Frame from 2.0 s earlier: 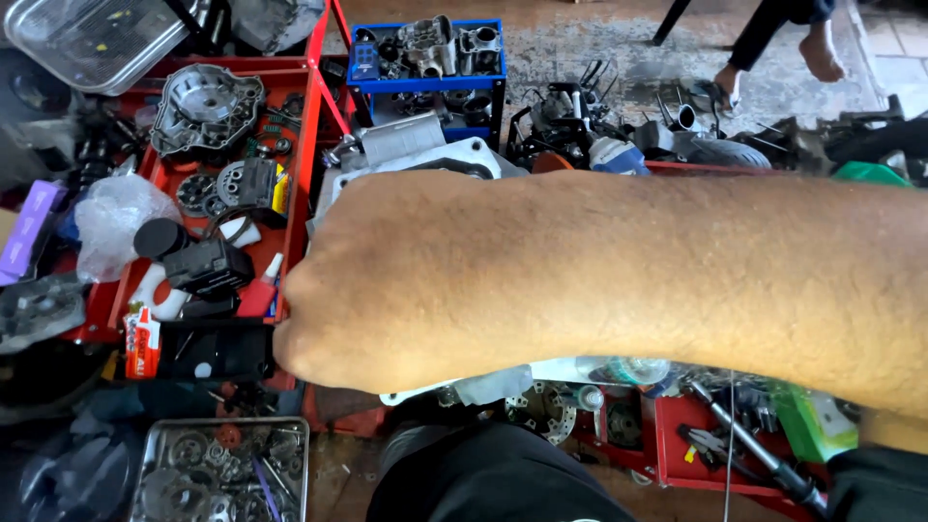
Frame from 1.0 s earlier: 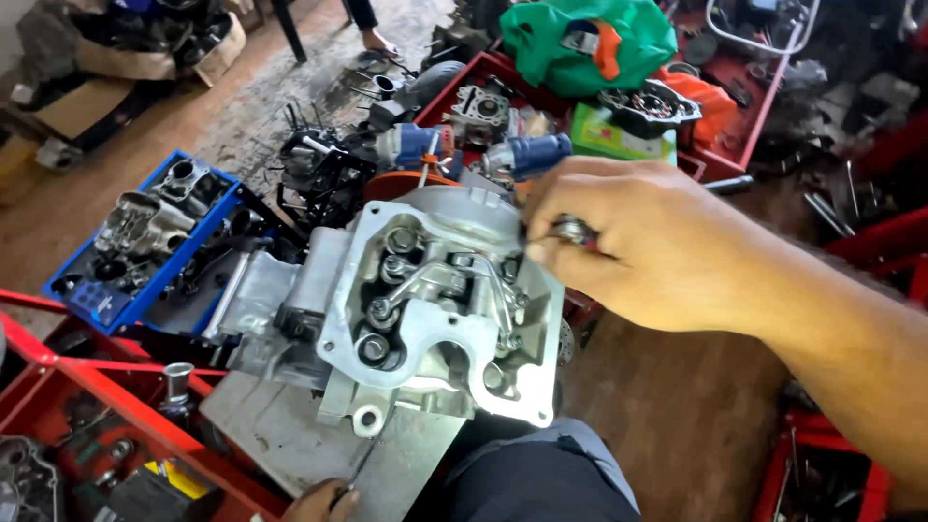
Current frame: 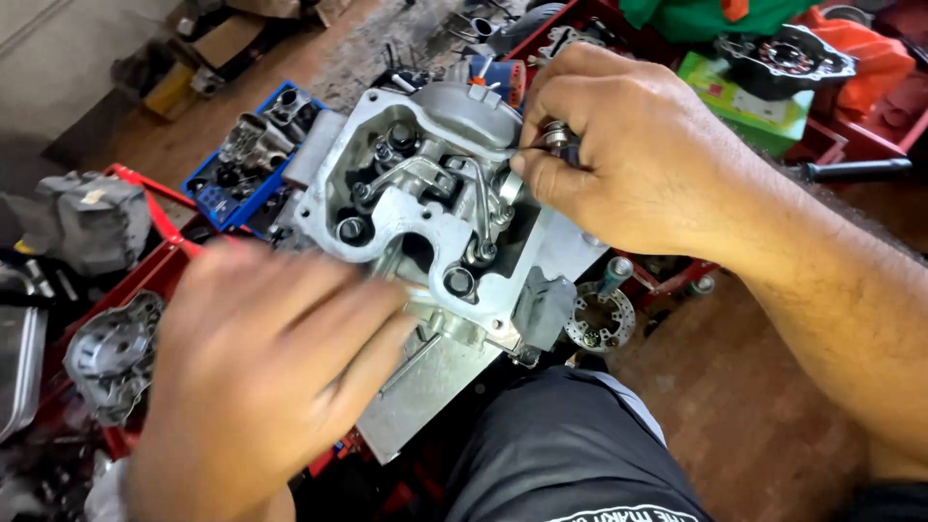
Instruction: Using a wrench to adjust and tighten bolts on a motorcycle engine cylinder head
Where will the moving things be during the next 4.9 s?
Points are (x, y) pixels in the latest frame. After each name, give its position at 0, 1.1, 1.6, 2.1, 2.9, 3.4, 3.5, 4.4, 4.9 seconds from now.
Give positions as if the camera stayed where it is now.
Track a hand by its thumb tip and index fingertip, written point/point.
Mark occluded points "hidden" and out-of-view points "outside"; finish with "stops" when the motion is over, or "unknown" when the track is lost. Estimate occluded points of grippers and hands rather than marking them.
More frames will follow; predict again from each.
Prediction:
left hand: (412, 296)/(395, 307) (481, 219)/(502, 208) (472, 205)/(463, 199) (474, 229)/(486, 226) (570, 209)/(516, 197) (582, 206)/(521, 189) (570, 171)/(531, 197) (520, 178)/(524, 199) (504, 179)/(517, 194)
right hand: (520, 163)/(528, 148) (564, 169)/(563, 167) (549, 164)/(555, 160) (536, 167)/(540, 161) (544, 168)/(550, 160) (556, 157)/(557, 157) (551, 158)/(563, 158) (560, 164)/(573, 163) (559, 156)/(566, 159)

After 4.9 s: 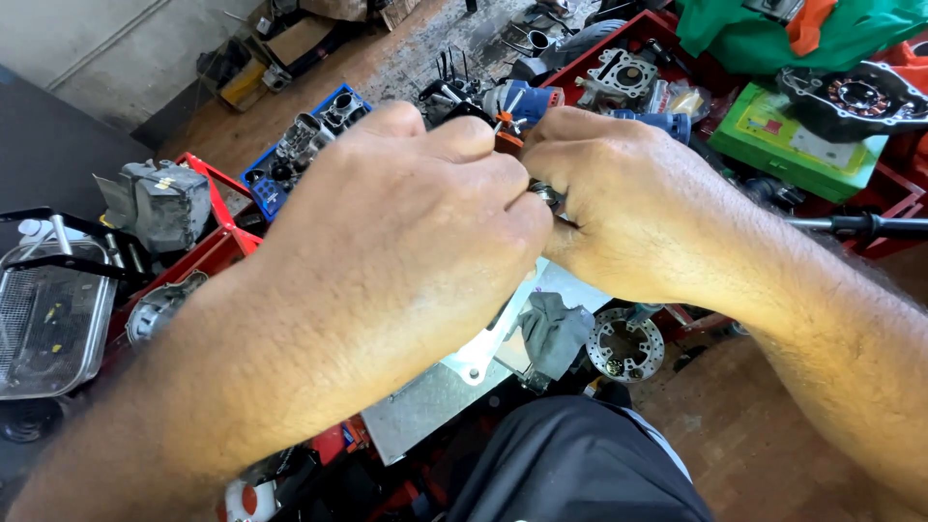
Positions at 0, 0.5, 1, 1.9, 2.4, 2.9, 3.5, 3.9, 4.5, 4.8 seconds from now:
L-shaped steel socket wrench: (565, 306) (566, 303) (538, 310) (489, 322) hidden hidden hidden hidden hidden hidden
left hand: (481, 231)/(490, 248) (482, 241)/(496, 269) (477, 254)/(477, 270) (455, 241)/(462, 249) (491, 249)/(485, 255) (482, 244)/(477, 258) (489, 243)/(490, 252) (495, 263)/(498, 298) (502, 257)/(502, 271) (486, 245)/(483, 243)
right hand: (543, 210)/(550, 213) (551, 215)/(544, 214) (531, 214)/(547, 209) (533, 215)/(552, 214) (544, 217)/(556, 213) (533, 215)/(536, 213) (565, 207)/(538, 214) (557, 209)/(541, 207) (561, 220)/(519, 197) (530, 221)/(534, 213)

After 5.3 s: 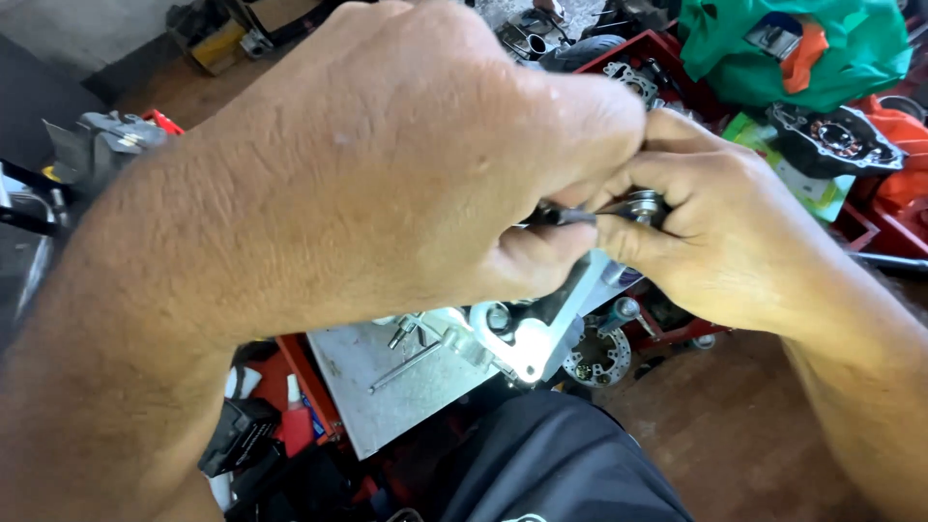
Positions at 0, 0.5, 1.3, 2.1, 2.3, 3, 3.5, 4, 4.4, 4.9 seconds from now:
L-shaped steel socket wrench: (558, 218) (525, 181) hidden (583, 337) (587, 337) (599, 335) (604, 338) (609, 341) (613, 344) (628, 339)
left hand: (547, 216)/(505, 196) (538, 222)/(518, 165) (558, 247)/(606, 249) (582, 241)/(588, 254) (568, 243)/(590, 247) (561, 249)/(577, 262) (580, 240)/(574, 259) (573, 246)/(565, 265) (578, 257)/(585, 277) (560, 265)/(567, 280)
right hand: (583, 233)/(563, 199) (579, 217)/(574, 208) (562, 225)/(605, 234) (610, 221)/(626, 229) (606, 224)/(617, 231) (620, 227)/(611, 227) (618, 225)/(602, 221) (604, 230)/(600, 221) (630, 228)/(607, 232) (646, 225)/(611, 235)

